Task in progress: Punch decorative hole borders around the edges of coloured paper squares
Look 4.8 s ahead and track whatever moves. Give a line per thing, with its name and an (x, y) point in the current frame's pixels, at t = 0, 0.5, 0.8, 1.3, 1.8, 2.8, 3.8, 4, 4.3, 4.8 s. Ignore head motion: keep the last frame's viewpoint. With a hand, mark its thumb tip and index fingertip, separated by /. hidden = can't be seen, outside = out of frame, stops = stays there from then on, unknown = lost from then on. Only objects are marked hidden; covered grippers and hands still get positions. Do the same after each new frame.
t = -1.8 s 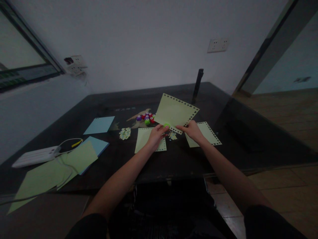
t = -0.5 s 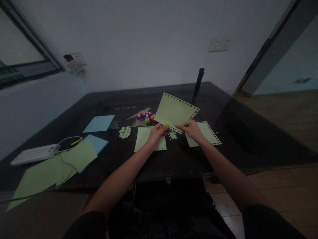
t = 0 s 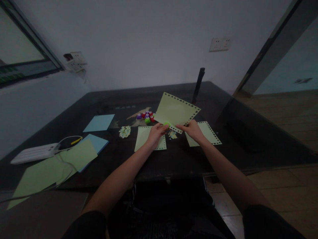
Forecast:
light green paper square with punched border: (176, 111) (177, 111) (176, 111) (177, 112) (177, 110) (185, 113) (185, 115) (186, 114) (189, 113) (195, 110)
small green craft punch: (166, 125) (166, 124) (166, 125) (166, 124) (166, 124) (172, 128) (173, 128) (172, 129) (174, 129) (173, 132)
left hand: (169, 126)/(168, 126) (169, 126)/(168, 126) (169, 126)/(168, 126) (169, 125)/(168, 126) (169, 126)/(169, 126) (175, 128)/(175, 129) (177, 129)/(175, 131) (177, 130)/(175, 129) (177, 132)/(175, 127) (177, 138)/(177, 125)
right hand: (177, 126)/(177, 125) (177, 126)/(176, 124) (177, 126)/(176, 124) (176, 126)/(176, 123) (176, 126)/(176, 123) (183, 130)/(184, 130) (183, 129)/(185, 120) (184, 128)/(185, 121) (187, 127)/(187, 121) (191, 124)/(192, 120)

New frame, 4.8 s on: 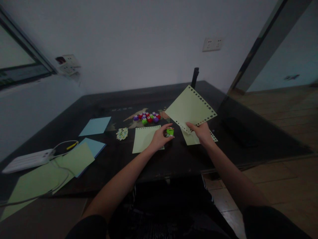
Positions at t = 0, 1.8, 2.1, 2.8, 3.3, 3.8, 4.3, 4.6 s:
light green paper square with punched border: (190, 110) (210, 102) (211, 102) (204, 104) (184, 120) (189, 119) (199, 129) (197, 131)
small green craft punch: (170, 132) (176, 115) (180, 116) hidden hidden hidden (185, 115) (185, 115)
left hand: (174, 138)/(173, 124) (180, 113)/(178, 114) (183, 114)/(182, 114) unknown
right hand: (187, 123)/(188, 119) (205, 117)/(205, 116) (205, 117)/(205, 116) (203, 119)/(202, 118) (193, 127)/(191, 126) (201, 121)/(201, 119) (210, 127)/(210, 122) (209, 129)/(208, 125)

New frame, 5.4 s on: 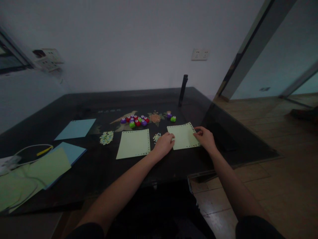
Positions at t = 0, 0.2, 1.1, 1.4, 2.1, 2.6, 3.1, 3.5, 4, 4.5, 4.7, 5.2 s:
light green paper square with punched border: (134, 143) (134, 143) (134, 143) (134, 143) (134, 143) (134, 143) (134, 143) (134, 143) (134, 143) (137, 134) (140, 130) (133, 121)
left hand: (173, 141)/(175, 139) (173, 141)/(175, 139) (174, 142)/(176, 138) (174, 142)/(176, 138) (139, 130)/(142, 129) (133, 138)/(132, 130) (133, 139)/(132, 131) (133, 139)/(131, 131) (131, 135)/(130, 130) (129, 129)/(130, 129) (134, 135)/(135, 138) (132, 130)/(132, 134)
right hand: (195, 134)/(194, 130) (195, 134)/(194, 130) (194, 135)/(194, 130) (195, 135)/(193, 131) (176, 128)/(174, 127) (145, 136)/(145, 129) (145, 136)/(144, 130) (146, 135)/(144, 130) (146, 133)/(146, 131) (149, 122)/(150, 122) (153, 118)/(154, 119) (148, 127)/(150, 128)

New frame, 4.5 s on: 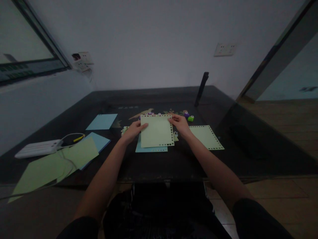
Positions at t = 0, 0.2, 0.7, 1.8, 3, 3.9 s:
light green paper square with punched border: (157, 131) (161, 126) (154, 118) (142, 109) (158, 107) (163, 110)
small red craft punch: hidden hidden hidden (163, 117) (174, 125) (174, 125)
left hand: (148, 125)/(149, 125) (153, 131)/(153, 134) (150, 127)/(150, 130) (146, 123)/(147, 121) (162, 121)/(162, 120) (164, 126)/(165, 128)
right hand: (168, 120)/(169, 120) (172, 116)/(173, 117) (166, 124)/(168, 125) (162, 117)/(163, 118) (172, 126)/(173, 122) (174, 125)/(174, 123)

